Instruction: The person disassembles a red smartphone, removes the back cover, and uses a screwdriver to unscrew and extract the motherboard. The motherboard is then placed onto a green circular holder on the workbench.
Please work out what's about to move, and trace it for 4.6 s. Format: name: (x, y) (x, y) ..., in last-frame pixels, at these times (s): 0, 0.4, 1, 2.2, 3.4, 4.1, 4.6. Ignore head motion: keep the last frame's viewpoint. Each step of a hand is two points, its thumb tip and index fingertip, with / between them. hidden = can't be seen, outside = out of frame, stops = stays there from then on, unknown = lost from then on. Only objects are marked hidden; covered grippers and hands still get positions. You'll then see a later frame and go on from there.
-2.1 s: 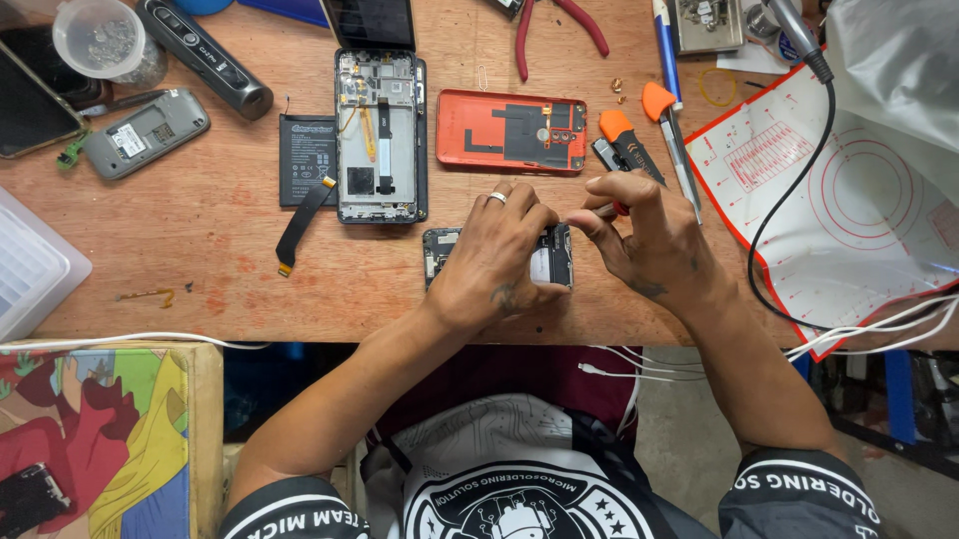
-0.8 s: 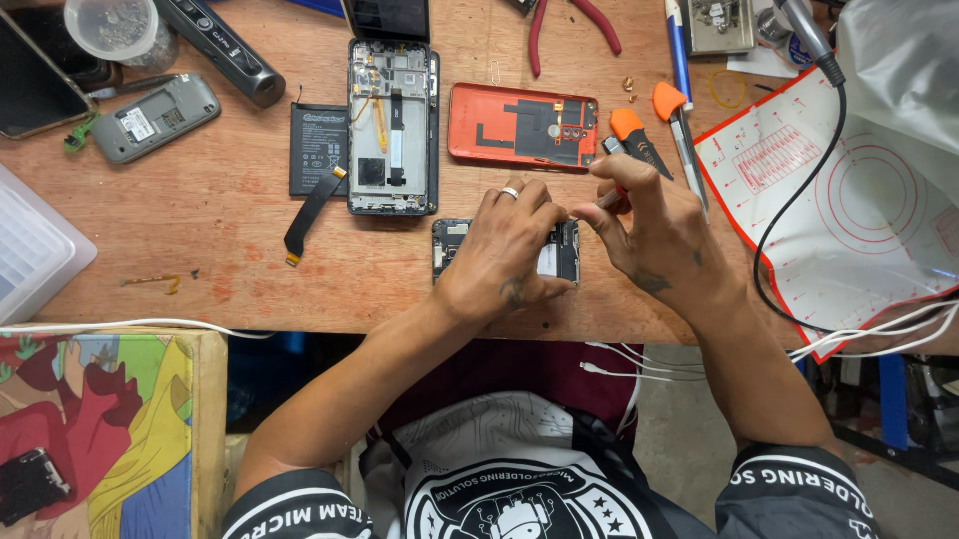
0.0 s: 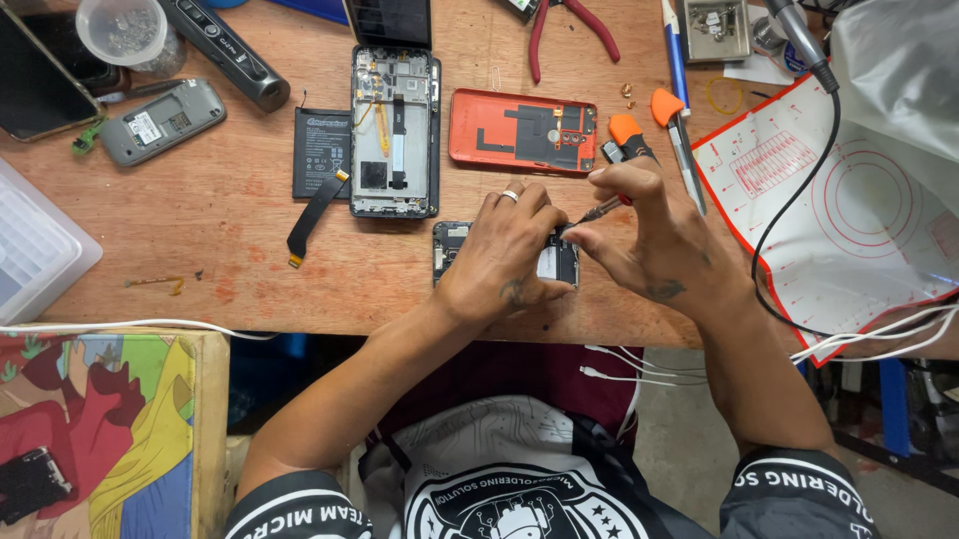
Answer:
precision screwdriver with red cap: (602, 208) (612, 204) (609, 203) (616, 198) (661, 179) (620, 209) (618, 216)
left hand: (565, 297)/(561, 220) (566, 297)/(562, 220) (568, 294)/(564, 216) (566, 292)/(559, 217) (511, 145)/(512, 143) (573, 306)/(564, 216) (569, 297)/(565, 222)
right hand: (579, 237)/(611, 176) (595, 227)/(615, 167) (579, 222)/(612, 156) (599, 209)/(623, 142) (631, 193)/(704, 123) (598, 224)/(628, 167) (592, 227)/(622, 174)

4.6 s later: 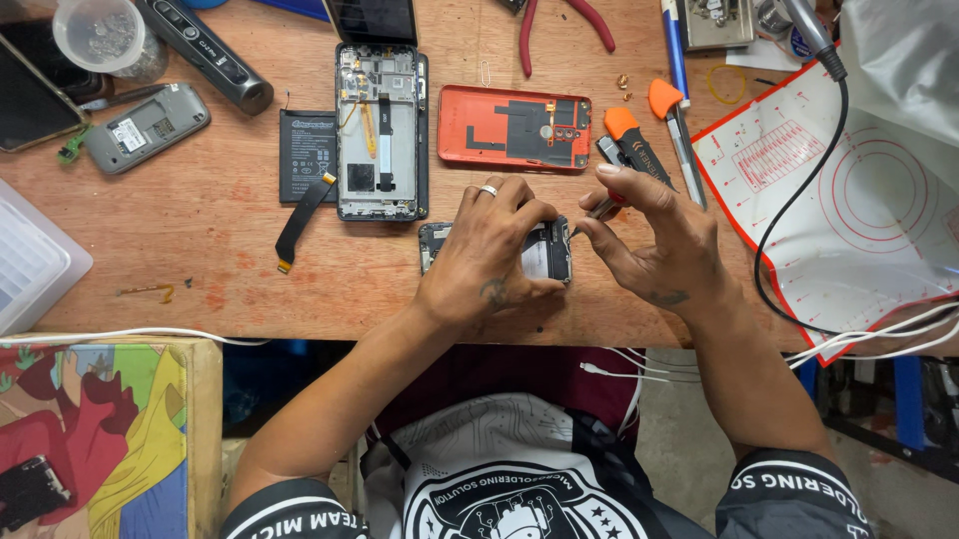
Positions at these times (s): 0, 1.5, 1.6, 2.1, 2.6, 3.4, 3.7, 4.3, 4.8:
precision screwdriver with red cap: (602, 210) (599, 225) (598, 225) (599, 214) (597, 217) (639, 191) (633, 194) (608, 201) (606, 200)
left hand: (558, 293)/(552, 218) (555, 285)/(552, 209) (556, 283)/(553, 207) (557, 280)/(552, 204) (558, 280)/(553, 201) (567, 232)/(561, 226) (559, 228)/(560, 222) (528, 238)/(562, 207) (529, 227)/(536, 187)
right hand: (578, 222)/(605, 167) (581, 241)/(593, 205) (585, 234)/(593, 201) (590, 233)/(600, 191) (585, 224)/(601, 180) (638, 193)/(672, 140) (633, 196)/(665, 145) (603, 209)/(625, 163) (602, 207)/(624, 164)

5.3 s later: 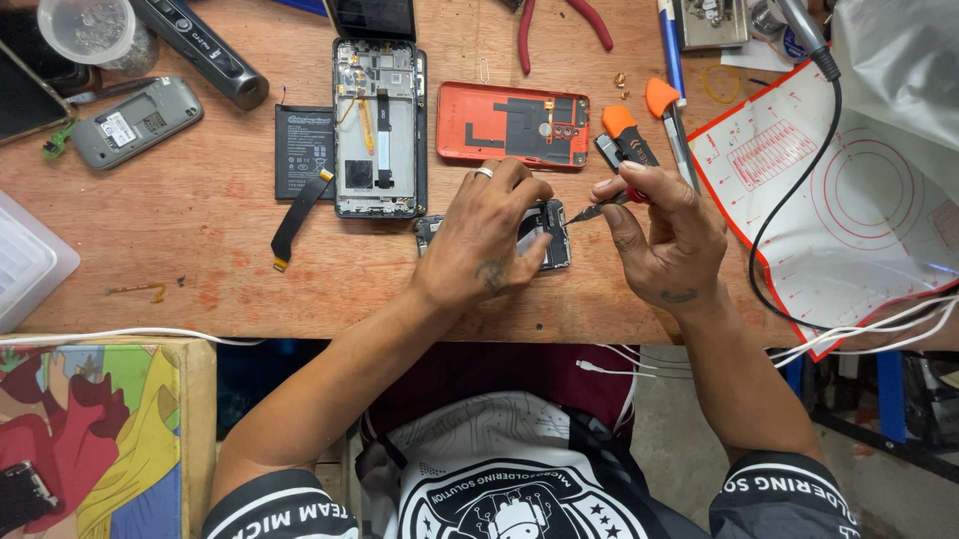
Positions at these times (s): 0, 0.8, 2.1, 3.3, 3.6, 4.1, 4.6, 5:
precision screwdriver with red cap: (608, 202) (600, 211) (595, 199) (593, 219) (591, 213) (596, 207) (595, 213) (595, 204)
left hand: (546, 246)/(546, 195) (555, 280)/(551, 196) (559, 277)/(558, 190) stops
right hand: (604, 211)/(626, 168) (588, 233)/(611, 180) (578, 221)/(610, 164) (574, 236)/(587, 196) (576, 233)/(597, 184) (592, 221)/(610, 176) (571, 228)/(600, 178) (576, 224)/(610, 171)

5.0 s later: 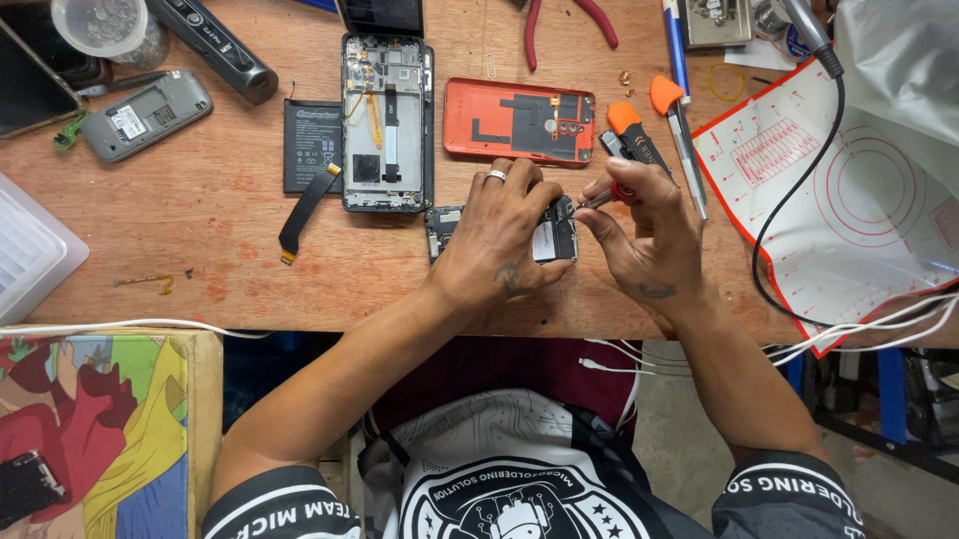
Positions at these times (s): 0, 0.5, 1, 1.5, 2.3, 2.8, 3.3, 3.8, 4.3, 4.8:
precision screwdriver with red cap: (599, 198) (617, 203) (615, 204) (599, 220) (603, 218) (611, 213) (622, 199) (617, 203) (618, 204) (626, 210)
right hand: (579, 219)/(615, 164) (596, 214)/(634, 161) (594, 219)/(629, 165) (581, 231)/(609, 192) (590, 235)/(614, 183) (602, 221)/(627, 174) (617, 208)/(645, 159) (611, 213)/(637, 167) (610, 214)/(634, 169) (629, 213)/(655, 173)

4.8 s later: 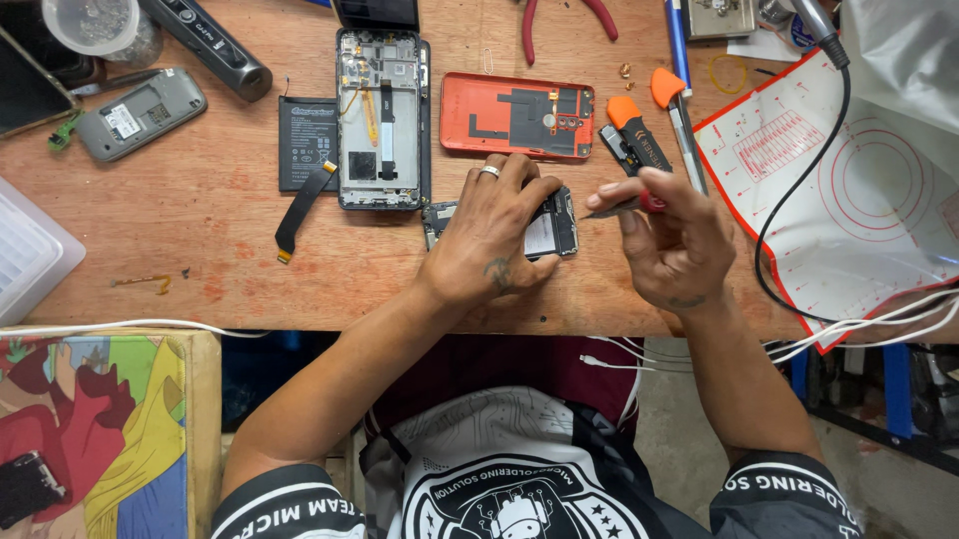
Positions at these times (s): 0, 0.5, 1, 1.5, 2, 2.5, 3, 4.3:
precision screwdriver with red cap: (622, 207) (606, 228) (602, 232) (593, 245) (600, 233) stops
right hand: (625, 210)/(651, 170) (598, 238)/(622, 198) (596, 244)/(618, 205) (573, 258)/(585, 231) (584, 245)/(604, 210) (588, 252)/(608, 206) (594, 244)/(613, 204) (587, 244)/(612, 199)

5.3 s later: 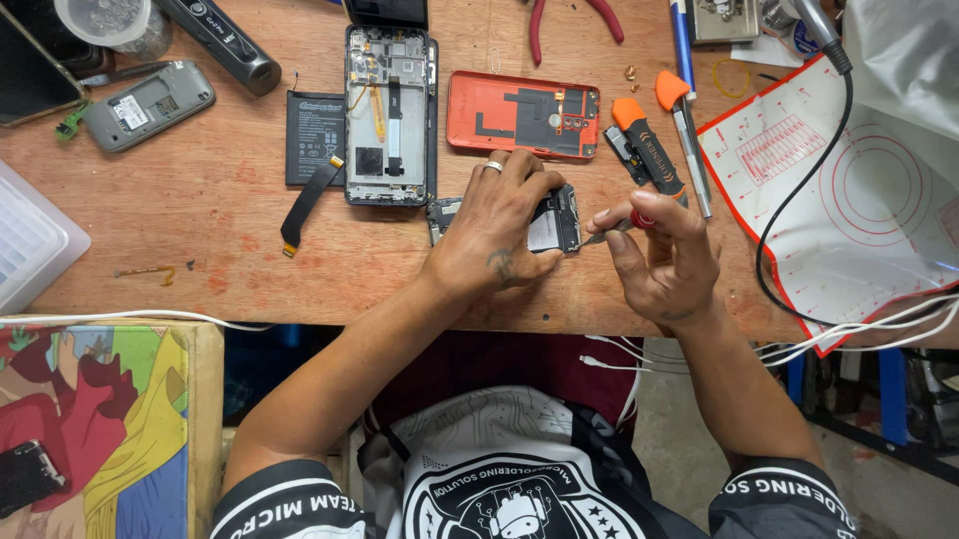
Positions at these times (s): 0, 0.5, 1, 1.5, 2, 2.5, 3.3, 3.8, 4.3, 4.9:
precision screwdriver with red cap: (617, 226) (618, 241) (620, 240) (619, 240) (615, 241) (621, 233) (623, 230) (661, 216) (643, 209) (601, 182)
right hand: (609, 235)/(639, 197) (597, 248)/(632, 221) (608, 248)/(637, 214) (611, 265)/(639, 221) (612, 246)/(635, 216) (622, 251)/(648, 212) (606, 246)/(641, 204) (654, 224)/(716, 181) (599, 219)/(605, 185) (587, 199)/(583, 187)

